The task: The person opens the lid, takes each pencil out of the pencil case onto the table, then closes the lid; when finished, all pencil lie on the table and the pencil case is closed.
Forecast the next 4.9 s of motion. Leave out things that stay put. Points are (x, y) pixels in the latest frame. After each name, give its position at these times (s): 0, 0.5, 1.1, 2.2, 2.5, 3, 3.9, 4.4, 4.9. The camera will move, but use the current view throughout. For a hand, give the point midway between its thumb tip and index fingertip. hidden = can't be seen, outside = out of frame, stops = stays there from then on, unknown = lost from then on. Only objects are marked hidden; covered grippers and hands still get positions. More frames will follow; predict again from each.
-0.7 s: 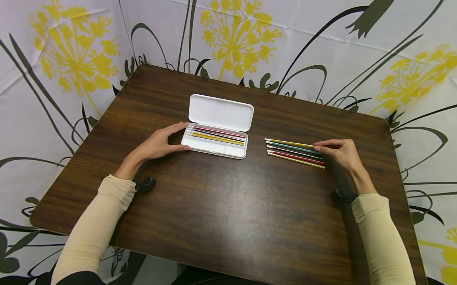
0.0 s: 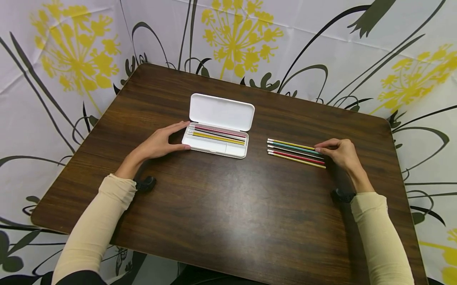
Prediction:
red striped pencil: (219, 129) (219, 129) (219, 129) (218, 132) (218, 132) (219, 132) (228, 133) (264, 136) (283, 136)
right hand: (306, 148) (296, 137) (242, 130) (230, 139) (229, 138) (230, 135) (246, 135) (280, 140) (298, 141)

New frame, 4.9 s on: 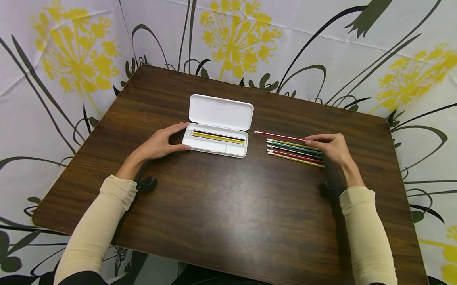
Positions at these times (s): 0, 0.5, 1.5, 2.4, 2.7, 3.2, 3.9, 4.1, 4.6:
red striped pencil: (282, 136) (294, 140) stops
right hand: (297, 141) (307, 143) (308, 144) (262, 137) (238, 138) (231, 139) (228, 140) (228, 139) (232, 135)

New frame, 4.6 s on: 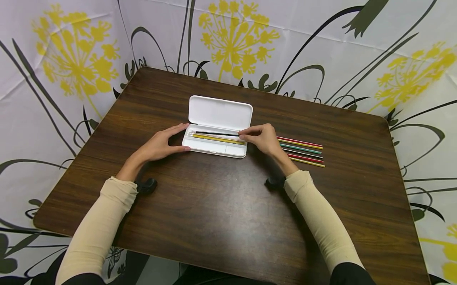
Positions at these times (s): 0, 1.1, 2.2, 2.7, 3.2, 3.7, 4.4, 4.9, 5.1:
black striped pencil: (218, 134) (268, 134) (295, 135) stops
right hand: (231, 136) (286, 137) (310, 138) (307, 139) (305, 141) (293, 133) (231, 139) stops

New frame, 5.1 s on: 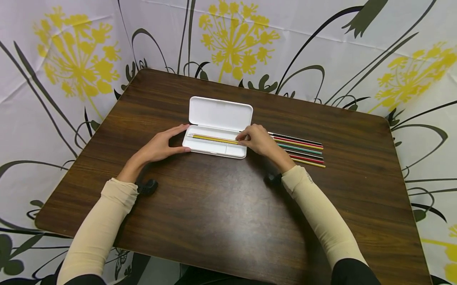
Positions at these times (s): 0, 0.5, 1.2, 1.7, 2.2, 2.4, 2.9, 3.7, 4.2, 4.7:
yellow striped pencil: (217, 139) (217, 138) (222, 134) (266, 135) (297, 133) (297, 133) (293, 134) stops
right hand: (229, 142) (228, 141) (239, 134) (282, 137) (312, 137) (313, 137) (307, 136) (305, 139) (278, 134) (233, 138)

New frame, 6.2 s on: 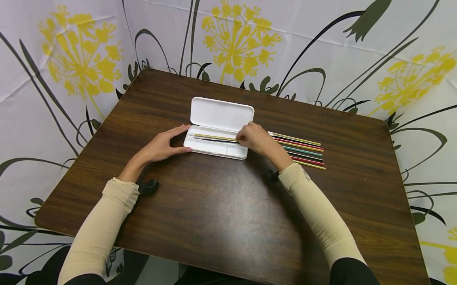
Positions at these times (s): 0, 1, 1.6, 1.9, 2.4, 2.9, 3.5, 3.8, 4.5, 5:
yellow striped pencil: (218, 138) (237, 135) (294, 146) (295, 148) stops
right hand: (230, 142) (256, 138) (311, 151) (313, 154) (308, 153) (308, 154) (278, 144) (246, 139) (228, 142) (229, 140)

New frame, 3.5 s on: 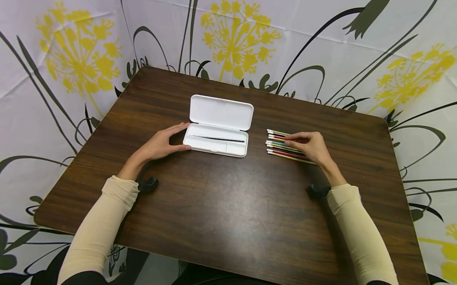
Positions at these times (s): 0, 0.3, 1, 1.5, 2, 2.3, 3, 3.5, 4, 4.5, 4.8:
black striped pencil: (218, 139) (218, 139) (216, 139) (216, 137) (224, 132) (247, 134) (294, 145) (294, 147) (293, 150) stops
right hand: (277, 141) (246, 137) (228, 141) (228, 138) (243, 134) (266, 138) (313, 151) (314, 153) (312, 154) stops

